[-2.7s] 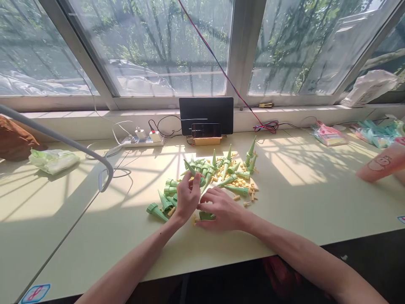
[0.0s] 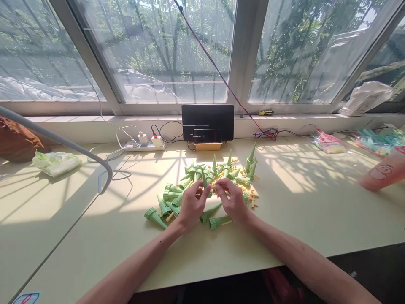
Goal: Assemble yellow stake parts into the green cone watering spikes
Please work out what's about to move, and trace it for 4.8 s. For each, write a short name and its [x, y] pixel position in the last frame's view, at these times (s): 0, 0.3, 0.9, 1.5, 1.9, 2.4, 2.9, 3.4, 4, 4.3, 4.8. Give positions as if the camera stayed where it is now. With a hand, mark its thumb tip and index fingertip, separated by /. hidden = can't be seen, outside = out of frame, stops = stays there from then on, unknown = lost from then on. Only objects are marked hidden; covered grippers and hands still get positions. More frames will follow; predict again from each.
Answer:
small yellow stake part: [214, 185] [213, 186] [214, 186] [211, 184] [210, 187] [210, 192] [211, 194] [211, 195] [212, 192] [213, 188] [215, 184]
left hand: [212, 187]/[207, 193] [212, 187]/[208, 191] [209, 187]/[208, 189] [208, 185]/[207, 186] [208, 186]/[207, 187] [209, 187]/[207, 190] [209, 188]/[210, 191] [210, 189]/[211, 190] [210, 189]/[213, 185] [211, 187]/[214, 183] [212, 189]/[210, 191]
right hand: [218, 187]/[216, 187] [217, 186]/[215, 188] [217, 185]/[215, 188] [215, 187]/[210, 185] [213, 192]/[209, 188] [210, 196]/[211, 192] [209, 198]/[212, 196] [210, 198]/[212, 197] [213, 192]/[214, 198] [214, 189]/[213, 193] [217, 186]/[216, 186]

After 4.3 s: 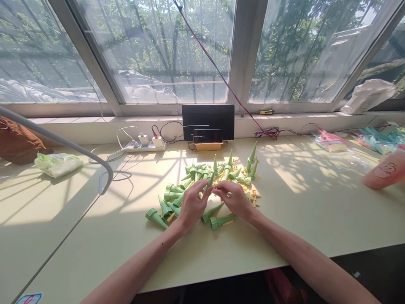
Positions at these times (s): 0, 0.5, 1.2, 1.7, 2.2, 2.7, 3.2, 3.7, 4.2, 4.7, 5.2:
green cone watering spike: [210, 183] [210, 183] [214, 188] [215, 185] [214, 189] [215, 188] [216, 187] [217, 184] [214, 188] [216, 191] [216, 185]
small yellow stake part: [213, 188] [215, 184] [217, 184] [220, 181] [219, 182] [219, 183] [221, 183] [222, 182] [219, 183] stops
left hand: [211, 188]/[215, 183] [213, 189]/[211, 192] [213, 192]/[218, 186] [208, 184]/[208, 196] [212, 187]/[209, 200] [217, 192]/[214, 191] [216, 193]/[213, 191] [216, 192]/[214, 194] [207, 183]/[214, 202] [213, 187]/[212, 203] [218, 194]/[219, 189]
right hand: [215, 190]/[214, 193] [218, 186]/[217, 187] [219, 185]/[220, 192] [223, 182]/[222, 187] [221, 184]/[220, 190] stops

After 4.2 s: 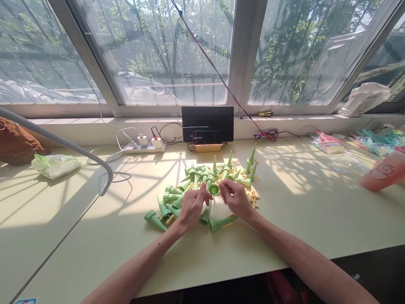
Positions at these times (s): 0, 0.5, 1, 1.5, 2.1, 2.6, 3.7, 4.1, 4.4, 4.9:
left hand: [207, 184]/[214, 203] [213, 188]/[211, 205] [218, 196]/[218, 191] [214, 195]/[220, 187] [212, 187]/[212, 204] [214, 190]/[209, 204] [214, 194]/[217, 187] [210, 193]/[216, 186] [210, 194]/[218, 187] [210, 192]/[213, 183]

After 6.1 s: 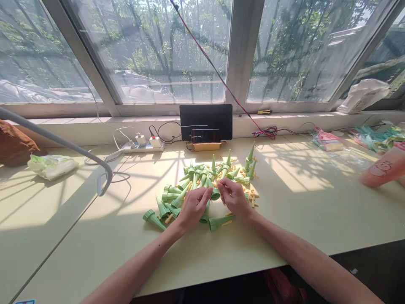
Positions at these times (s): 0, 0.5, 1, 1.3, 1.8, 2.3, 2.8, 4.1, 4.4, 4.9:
left hand: [212, 189]/[203, 205] [217, 194]/[211, 201] [216, 194]/[218, 190] [217, 196]/[217, 185] [212, 188]/[213, 206] [217, 195]/[208, 205] [216, 196]/[205, 202] [209, 185]/[211, 208] [212, 188]/[210, 204] [216, 195]/[216, 191]

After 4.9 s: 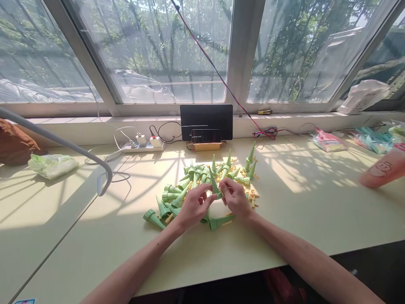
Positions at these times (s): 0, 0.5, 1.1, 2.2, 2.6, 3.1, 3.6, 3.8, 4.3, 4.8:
left hand: [216, 195]/[216, 191] [213, 193]/[220, 186] [210, 186]/[211, 204] [216, 196]/[206, 202] [215, 193]/[214, 195] [206, 185]/[210, 203] [208, 185]/[213, 206] [209, 187]/[210, 208] [216, 193]/[214, 196] [217, 196]/[216, 189]

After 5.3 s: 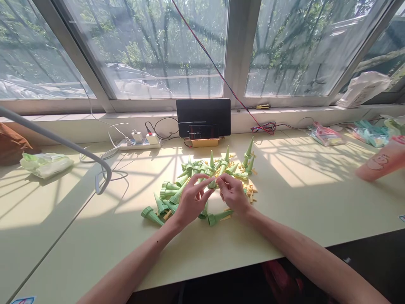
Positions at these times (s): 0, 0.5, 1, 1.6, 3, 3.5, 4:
left hand: [212, 189]/[216, 182] [206, 182]/[209, 202] [211, 185]/[202, 203] [215, 191]/[207, 196] [203, 182]/[207, 200] [209, 185]/[207, 205] [216, 192]/[207, 200]

